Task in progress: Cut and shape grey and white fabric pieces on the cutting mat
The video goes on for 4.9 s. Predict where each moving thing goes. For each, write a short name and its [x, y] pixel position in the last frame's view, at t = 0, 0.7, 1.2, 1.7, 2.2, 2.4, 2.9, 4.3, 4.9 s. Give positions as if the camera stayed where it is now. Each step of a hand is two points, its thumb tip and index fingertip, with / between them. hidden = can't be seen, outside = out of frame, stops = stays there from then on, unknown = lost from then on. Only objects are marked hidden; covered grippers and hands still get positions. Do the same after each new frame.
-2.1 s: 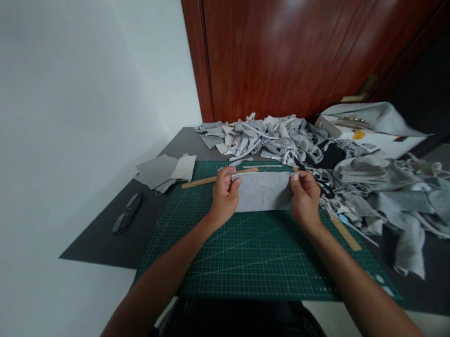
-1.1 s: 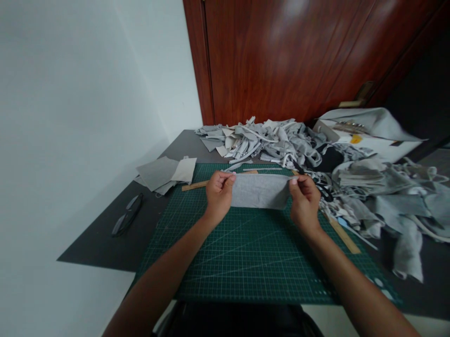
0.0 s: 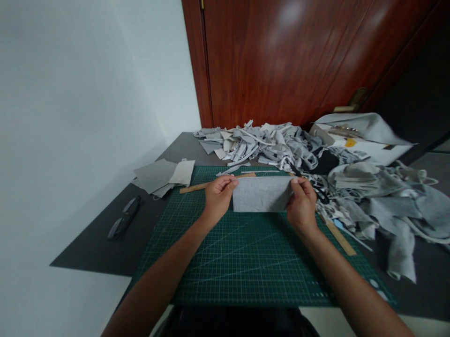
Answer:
grey fabric piece: [262, 195] [254, 204] [252, 197] [253, 211] stops
left hand: [239, 181]/[236, 181] [239, 184]/[236, 188] [231, 176]/[227, 180] [248, 190]/[246, 193] [258, 196]/[257, 196] [258, 196]/[258, 196] [257, 196]/[255, 197] [258, 198]/[257, 200] [258, 199]/[261, 201]

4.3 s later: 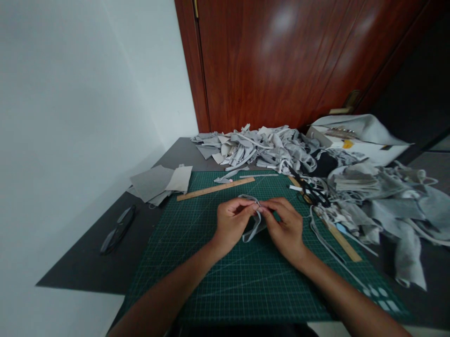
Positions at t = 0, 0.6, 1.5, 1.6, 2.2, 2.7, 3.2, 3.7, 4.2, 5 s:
grey fabric piece: [254, 223] [254, 219] [253, 205] [257, 220] [246, 215] [246, 206] [247, 209] [247, 214] [249, 214] [251, 223]
left hand: [258, 205]/[258, 207] [258, 206]/[261, 208] [256, 205]/[258, 203] [257, 206]/[256, 203] [245, 197]/[248, 198] [237, 192]/[241, 194] [241, 194]/[244, 197] [239, 194]/[243, 196] [241, 193]/[241, 195] [244, 196]/[243, 199]
right hand: [262, 208]/[257, 206] [263, 210]/[255, 207] [259, 219]/[249, 209] [262, 217]/[249, 208] [264, 212]/[255, 209] [255, 214]/[263, 206] [252, 220]/[256, 212] [257, 205]/[259, 214] [258, 203]/[263, 194] [263, 199]/[262, 206]

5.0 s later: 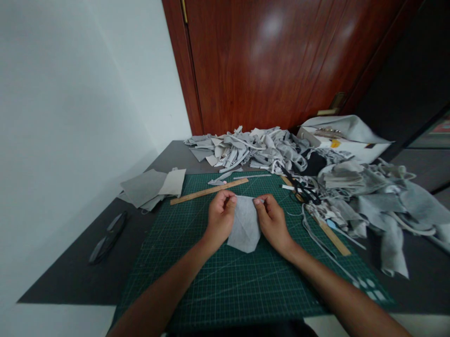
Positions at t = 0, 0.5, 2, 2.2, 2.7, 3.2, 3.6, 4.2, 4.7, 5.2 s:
grey fabric piece: [245, 224] [244, 246] [275, 221] [277, 221] [267, 211] [266, 208] [263, 207] [259, 204] [264, 210] [256, 240]
left hand: [237, 197]/[236, 200] [251, 215]/[251, 216] [278, 248]/[273, 233] [279, 252]/[274, 226] [263, 216]/[254, 215] [251, 207]/[245, 208] [252, 204]/[248, 211] [244, 198]/[235, 194] [256, 215]/[247, 211] [266, 234]/[260, 237]
right hand: [256, 200]/[255, 206] [246, 216]/[247, 212] [300, 190]/[291, 195] [301, 190]/[292, 194] [287, 183]/[286, 193] [288, 181]/[289, 194] [286, 183]/[286, 196] [286, 188]/[282, 196] [282, 185]/[280, 193] [259, 207]/[258, 210]

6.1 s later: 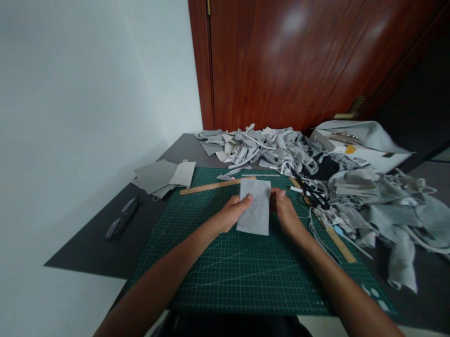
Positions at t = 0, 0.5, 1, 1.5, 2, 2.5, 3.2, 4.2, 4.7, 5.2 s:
grey fabric piece: [255, 207] [247, 201] [247, 197] [245, 202] [245, 203] [256, 203] [257, 204] [247, 215] [337, 166] [351, 175]
left hand: [254, 196]/[259, 204] [248, 189]/[254, 198] [243, 184]/[252, 189] [246, 188]/[255, 194] [247, 190]/[249, 189] [254, 195]/[258, 191] [271, 219]/[262, 194] [250, 203]/[249, 200] [199, 172]/[195, 169] [178, 179]/[174, 176]
right hand: [278, 192]/[262, 197] [258, 200]/[258, 209] [263, 200]/[258, 189] [261, 210]/[250, 208] [256, 210]/[253, 209] [263, 197]/[263, 204] [263, 197]/[264, 205] [252, 210]/[252, 211] [338, 178]/[336, 172] unknown

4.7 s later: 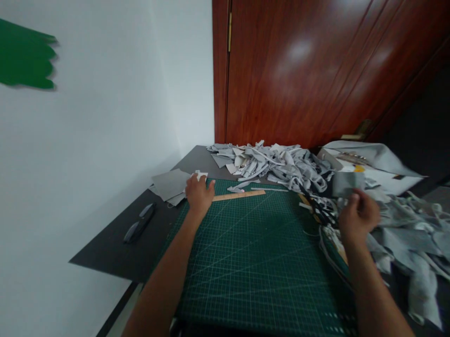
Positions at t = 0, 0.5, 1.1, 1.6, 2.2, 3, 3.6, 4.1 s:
grey fabric piece: [347, 184] [362, 195] [384, 209] stops
white fabric piece: [201, 176] [197, 185] [239, 194] [259, 217] [257, 225] [259, 225] [255, 225] [249, 236]
wooden ruler: [230, 197] [230, 197] [230, 197] [230, 197] [230, 197] [231, 196] [241, 196] [231, 203]
left hand: [213, 182]/[208, 179] [192, 187]/[189, 184] [232, 184]/[230, 179] [251, 198]/[248, 197] [238, 201]/[239, 197] [226, 198]/[226, 196] [241, 196]/[239, 197] [237, 196]/[233, 190]

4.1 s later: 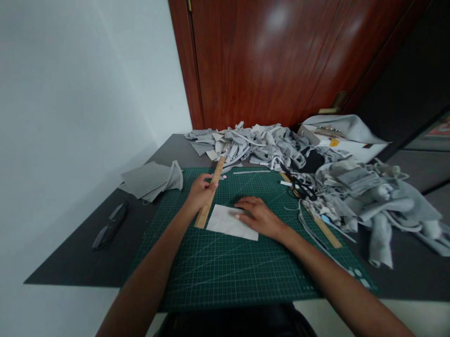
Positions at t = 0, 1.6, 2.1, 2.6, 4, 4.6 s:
white fabric piece: [233, 222] [232, 233] [232, 233] [232, 233] [231, 236] [231, 232]
wooden ruler: [211, 192] [234, 217] [230, 220] [230, 219] [224, 230] [232, 243]
light blue marking pen: [326, 220] hidden hidden [324, 193] [253, 226] [250, 224]
left hand: [218, 184]/[214, 178] [224, 225]/[227, 218] [222, 228]/[223, 222] [222, 226]/[223, 223] [250, 262]/[240, 254] [257, 265]/[244, 239]
right hand: [238, 215]/[235, 206] [323, 213]/[329, 210] [338, 224]/[334, 223] [328, 187]/[323, 189] [244, 233]/[251, 234] [244, 232]/[245, 231]

